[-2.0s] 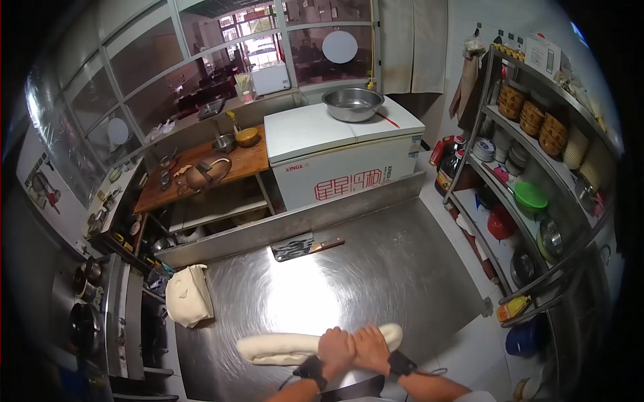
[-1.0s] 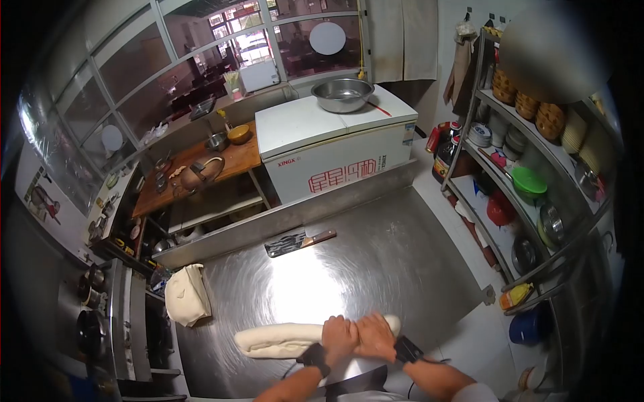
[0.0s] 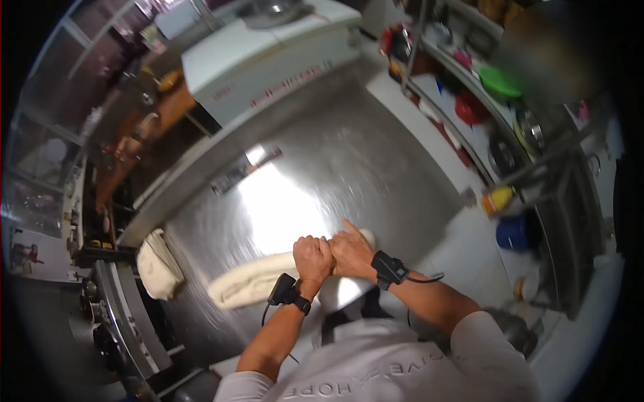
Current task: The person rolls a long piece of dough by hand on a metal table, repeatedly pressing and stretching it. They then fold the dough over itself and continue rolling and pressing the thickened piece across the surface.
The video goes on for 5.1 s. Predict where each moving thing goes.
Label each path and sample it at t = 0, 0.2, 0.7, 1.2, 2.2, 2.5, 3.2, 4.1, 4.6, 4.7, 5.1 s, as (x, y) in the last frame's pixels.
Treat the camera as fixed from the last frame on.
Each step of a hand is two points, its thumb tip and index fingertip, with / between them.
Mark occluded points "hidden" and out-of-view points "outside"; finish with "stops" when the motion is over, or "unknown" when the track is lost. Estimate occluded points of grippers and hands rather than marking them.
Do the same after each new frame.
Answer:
long log of dough: (290, 269) (302, 278) (285, 255) (298, 277) (298, 274) (293, 258) (270, 264) (284, 288) (304, 293) (300, 287) (289, 272)
left hand: (325, 245)/(318, 253) (348, 267)/(343, 264) (323, 205)/(321, 213) (353, 268)/(349, 268) (352, 267)/(346, 262) (344, 227)/(339, 230) (220, 298)/(195, 296) (250, 302)/(227, 291) (303, 306)/(288, 297) (294, 292)/(279, 284) (268, 257)/(269, 264)
right hand: (332, 260)/(334, 254) (344, 275)/(343, 269) (325, 212)/(330, 208) (357, 274)/(351, 259) (353, 272)/(348, 249) (345, 235)/(343, 225) (343, 242)/(333, 204) (323, 272)/(309, 238) (314, 318)/(289, 295) (295, 298)/(284, 284) (275, 267)/(276, 260)

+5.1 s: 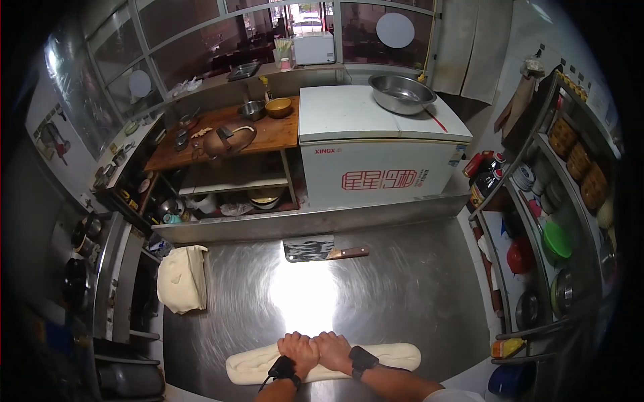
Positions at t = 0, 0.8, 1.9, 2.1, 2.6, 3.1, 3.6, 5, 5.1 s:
long log of dough: (323, 362) (317, 388) (308, 391) (309, 370) (306, 361) (307, 377) (299, 359) (286, 380) (284, 388)
left hand: (311, 341)/(307, 345) (311, 392)/(306, 386) (287, 397)/(285, 385) (284, 370)/(283, 363) (276, 336)/(271, 337) (275, 380)/(271, 372) (270, 333)/(265, 337) (243, 371)/(242, 368) (240, 389)/(239, 385)
right hand: (314, 353)/(316, 346) outside/(303, 396) (275, 401)/(277, 394) (278, 370)/(283, 367) (276, 350)/(283, 347) (268, 385)/(269, 374) (264, 345)/(272, 344) (240, 386)/(248, 373) (237, 395)/(241, 384)

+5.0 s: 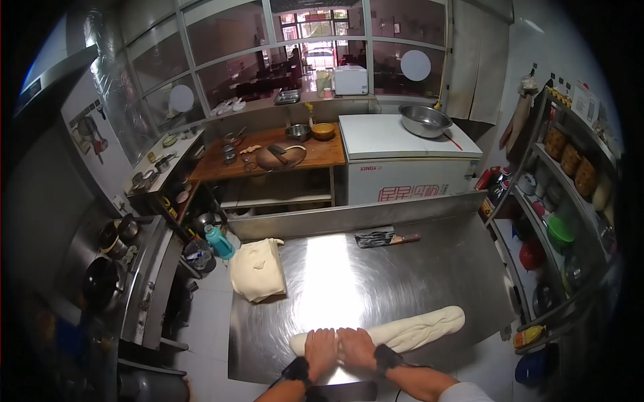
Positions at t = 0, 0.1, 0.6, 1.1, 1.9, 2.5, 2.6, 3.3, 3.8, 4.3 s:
long log of dough: (378, 338) (380, 344) (373, 329) (376, 338) (371, 325) (376, 335) (375, 331) (379, 338) (377, 322) (383, 339)
left hand: (337, 339)/(334, 338) (335, 357)/(333, 355) (331, 318)/(327, 321) (319, 349)/(320, 340) (315, 294)/(311, 300) (320, 344)/(320, 341) (319, 331)/(319, 330) (336, 346)/(333, 350) (335, 309)/(332, 315) (362, 347)/(360, 348)
right hand: (333, 355)/(340, 342) (333, 365)/(339, 350) (329, 320)/(334, 319) (323, 362)/(326, 337) (313, 309)/(318, 300) (319, 346)/(319, 340) (317, 333)/(320, 329) (335, 356)/(338, 350) (335, 320)/(340, 319) (360, 352)/(363, 347)

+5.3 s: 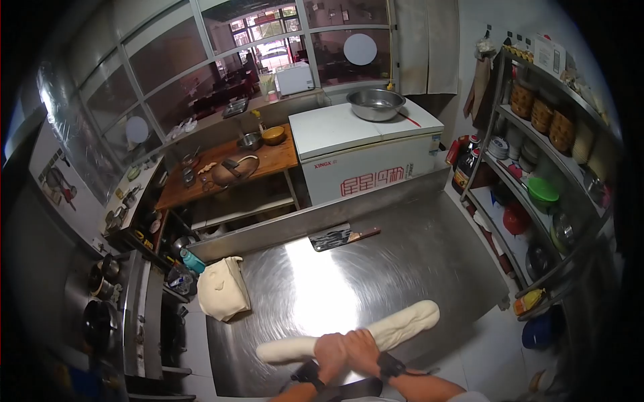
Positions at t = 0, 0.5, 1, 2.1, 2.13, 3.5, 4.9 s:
long log of dough: (352, 341) (345, 322) (352, 337) (359, 340) (359, 341) (358, 318) (360, 306)
left hand: (343, 340)/(341, 342) (338, 305)/(337, 311) (362, 332)/(360, 332) (380, 337)/(374, 337) (380, 336)/(374, 337) (381, 299)/(379, 303) (389, 280)/(385, 287)
right hand: (340, 353)/(343, 347) (337, 317)/(339, 313) (360, 347)/(363, 339) (377, 342)/(380, 339) (377, 343)/(379, 339) (381, 311)/(383, 306) (390, 279)/(392, 272)

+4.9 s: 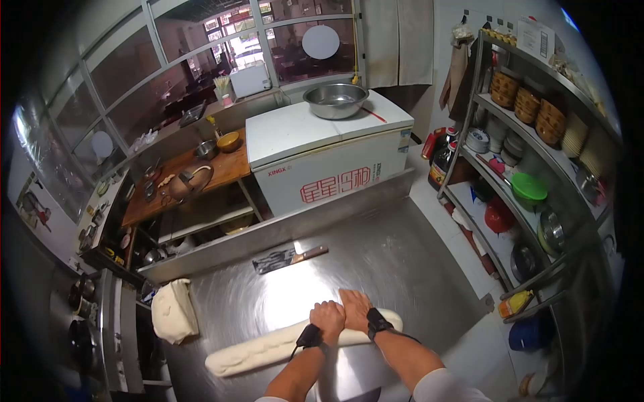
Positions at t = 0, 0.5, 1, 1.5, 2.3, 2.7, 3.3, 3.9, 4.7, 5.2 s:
long log of dough: (304, 336) (323, 347) (312, 336) (314, 350) (313, 352) (314, 342) (315, 345) (311, 340) (291, 345) (309, 379)
left hand: (337, 307)/(334, 314) (358, 336)/(354, 331) (351, 308)/(345, 314) (374, 337)/(372, 328) (381, 341)/(376, 343) (378, 309)/(374, 314) (388, 330)/(384, 333) (385, 295)/(382, 298) (239, 371)/(232, 353) (270, 394)/(260, 370)
right hand: (336, 307)/(340, 298) (357, 342)/(359, 338) (351, 307)/(355, 305) (369, 343)/(374, 342) (377, 354)/(378, 346) (379, 321)/(381, 318) (385, 350)/(385, 336) (382, 310)/(382, 303) (385, 328)/(377, 308) (392, 360)/(381, 327)

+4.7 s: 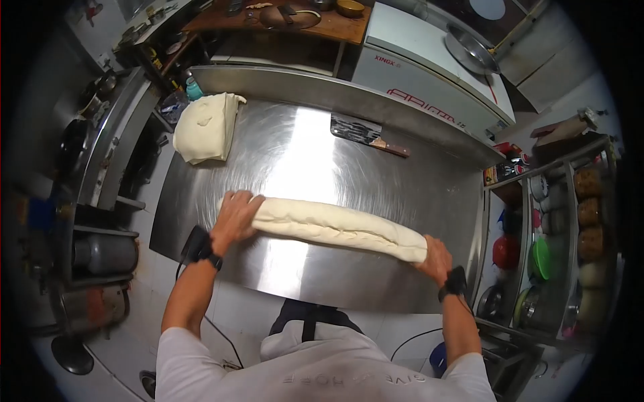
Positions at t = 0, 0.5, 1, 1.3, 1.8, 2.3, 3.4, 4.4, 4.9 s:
long log of dough: (330, 223) (325, 270) (333, 285) (339, 261) (338, 248) (329, 276) (317, 271) (313, 271) (312, 242)
left hand: (254, 225)/(261, 201) (279, 268)/(285, 235) (329, 289)/(327, 276) (335, 243)/(331, 241) (331, 223)/(324, 229) (308, 274)/(305, 270) (287, 264)/(290, 249) (266, 269)/(266, 261) (282, 201)/(277, 206)
right hand: (413, 261)/(420, 239) (399, 294)/(413, 258) (325, 296)/(331, 274) (335, 249)/(336, 247) (334, 231)/(338, 231) (302, 279)/(305, 266) (284, 272)/(284, 253) (262, 270)/(263, 255) (276, 211)/(280, 213)

